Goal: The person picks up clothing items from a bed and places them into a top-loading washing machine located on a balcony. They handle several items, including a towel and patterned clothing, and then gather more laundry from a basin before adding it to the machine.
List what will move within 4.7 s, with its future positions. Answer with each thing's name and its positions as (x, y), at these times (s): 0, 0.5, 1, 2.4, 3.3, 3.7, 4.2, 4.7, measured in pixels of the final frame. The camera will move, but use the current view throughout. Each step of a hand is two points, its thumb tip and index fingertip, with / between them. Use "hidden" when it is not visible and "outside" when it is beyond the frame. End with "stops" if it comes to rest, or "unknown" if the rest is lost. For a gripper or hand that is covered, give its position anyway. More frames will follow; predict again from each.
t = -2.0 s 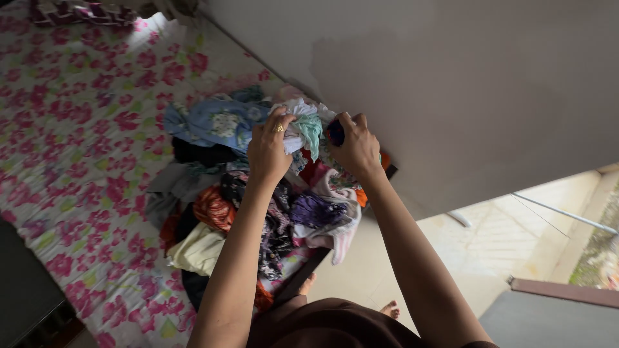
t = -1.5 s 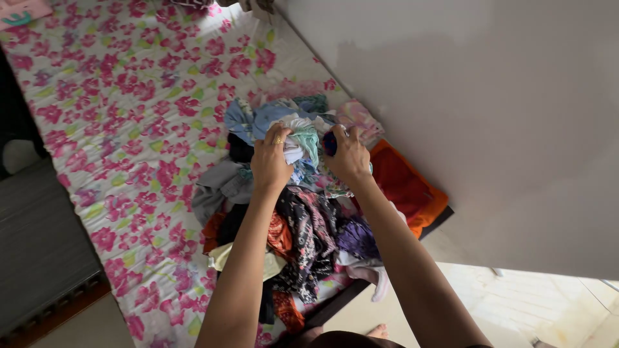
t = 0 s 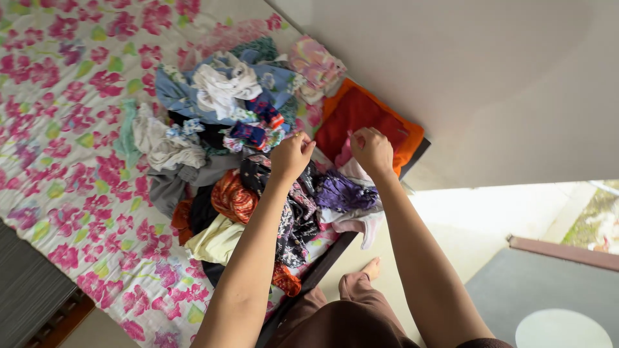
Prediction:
purple leopard-print shorts: (343, 193) (344, 195) (357, 187) outside outside outside outside outside
left hand: (314, 142)/(306, 144) (336, 183)/(334, 180) (359, 191)/(359, 176) outside outside outside outside outside
right hand: (351, 136)/(355, 137) (366, 207)/(364, 196) (380, 180)/(385, 174) outside outside outside outside outside

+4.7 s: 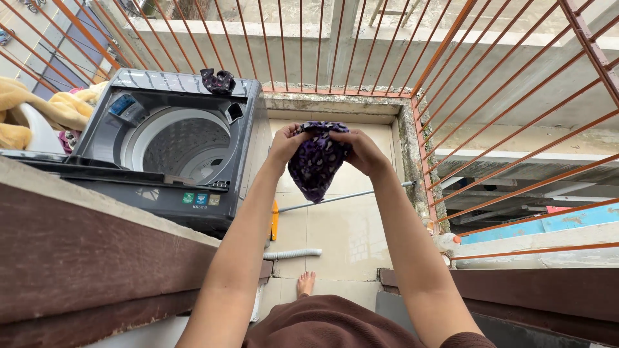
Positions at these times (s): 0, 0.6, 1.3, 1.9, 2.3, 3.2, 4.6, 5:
purple leopard-print shorts: (316, 159) (318, 112) (351, 102) (371, 103) (385, 127) (353, 143) (240, 40) (192, 18)
left hand: (309, 132)/(309, 133) (288, 111)/(302, 109) (328, 100)/(340, 105) (326, 95)/(341, 97) (334, 133)/(339, 135) (302, 121)/(316, 124) (192, 41)/(188, 38) (129, 47)/(124, 51)
right hand: (332, 135)/(326, 139) (349, 91)/(339, 98) (372, 92)/(364, 93) (392, 94)/(382, 99) (396, 107)/(387, 108) (387, 142)/(387, 141) (250, 26)/(256, 21) (196, 4)/outside

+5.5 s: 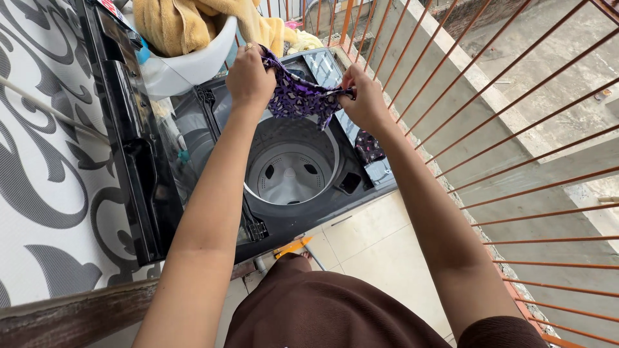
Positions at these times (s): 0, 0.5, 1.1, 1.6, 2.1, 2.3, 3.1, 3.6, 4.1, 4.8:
purple leopard-print shorts: (301, 96) (288, 132) stops
small black patterned garment: (368, 147) (368, 147) (368, 147) (347, 141) (309, 149) (311, 172) stops
golden yellow towel: (193, 21) (193, 21) (193, 21) (193, 21) (193, 21) (193, 21) (193, 21) (193, 21) (206, 1) (266, 2)
left hand: (272, 68)/(259, 56) (263, 92)/(255, 87) (327, 114)/(325, 108) (341, 126)/(337, 125) (299, 119)/(298, 121) (289, 120)/(287, 120) (209, 53)/(202, 39) (198, 43)/(193, 40) outside outside
right hand: (341, 98)/(348, 86) (308, 122)/(313, 113) (355, 139)/(358, 117) (347, 138)/(348, 116) (314, 134)/(314, 102) (314, 137)/(313, 116) (273, 81)/(268, 74) (216, 38)/(207, 18) (234, 19)/outside outside

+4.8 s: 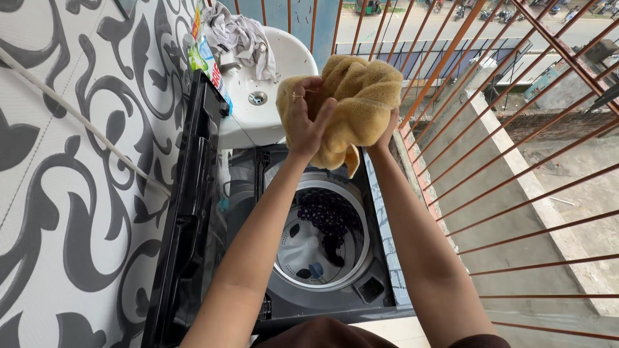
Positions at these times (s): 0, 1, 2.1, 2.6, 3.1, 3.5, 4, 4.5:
golden yellow towel: (340, 106) (319, 206) (311, 207) (307, 229) (295, 233) (292, 247) stops
blue plastic scoop: (316, 270) hidden hidden hidden hidden hidden hidden (324, 282)
left hand: (329, 100)/(318, 83) (294, 193)/(294, 196) (303, 215)/(313, 233) (308, 215)/(280, 217) (305, 254)/(305, 248) (312, 270)/(312, 265) (306, 276)/(304, 273) (311, 262)/(312, 260)
right hand: (374, 98)/(368, 92) (307, 213)/(294, 206) (312, 216)/(305, 216) (319, 201)/(328, 203) (322, 244)/(322, 247) (321, 278)/(323, 278) (314, 278)/(319, 281) (323, 263)/(324, 265)

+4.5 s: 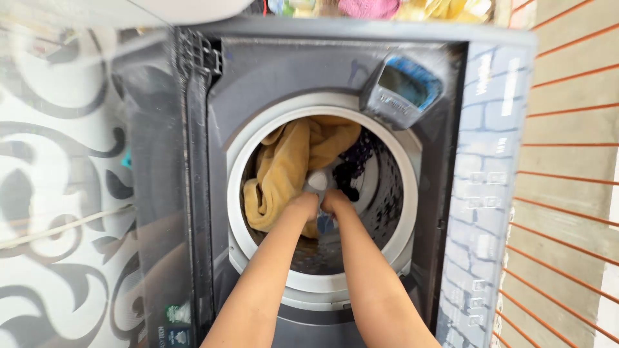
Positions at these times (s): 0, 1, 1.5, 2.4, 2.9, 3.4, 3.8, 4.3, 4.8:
blue plastic scoop: (326, 223) outside outside stops
pink hand towel: (368, 8) (368, 8) (368, 8) (368, 8) outside outside (401, 26) (353, 148) (306, 173)
grey checked cloth: outside outside outside outside (407, 11) (440, 4) (350, 141) (322, 228) (370, 188)
left hand: (310, 207)/(313, 200) outside outside outside outside outside (434, 20)/outside (338, 206)/(341, 202) (304, 215)/(286, 205)
right hand: (327, 207)/(329, 206) outside outside outside outside outside outside (399, 243)/(395, 171) (396, 231)/(397, 207)

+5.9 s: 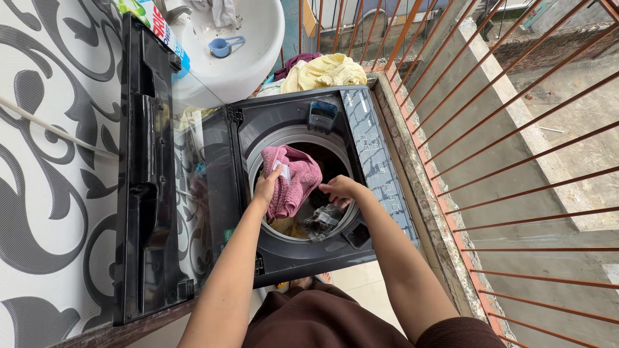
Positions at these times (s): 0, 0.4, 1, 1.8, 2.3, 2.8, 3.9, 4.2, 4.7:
pink hand towel: (291, 179) (317, 180) (323, 215) stops
grey checked cloth: (324, 218) (320, 183) stops
pale yellow garment: (325, 73) (325, 73) (325, 73) (325, 73) (329, 63) (332, 70) (329, 69) (327, 47) outside
left hand: (282, 167)/(284, 170) (303, 182)/(292, 165) (314, 187)/(319, 177) (307, 82)/(305, 86) (306, 81)/(306, 82) (302, 84)/(302, 84) (302, 76)/(302, 78) (312, 81)/(294, 61) (299, 45)/(294, 38)
right hand: (322, 186)/(328, 188) (327, 167)/(343, 143) (333, 173)/(335, 166) (330, 81)/(336, 78) (329, 80)/(330, 80) (333, 89)/(326, 84) (331, 74)/(336, 74) (344, 23)/(339, 27) outside

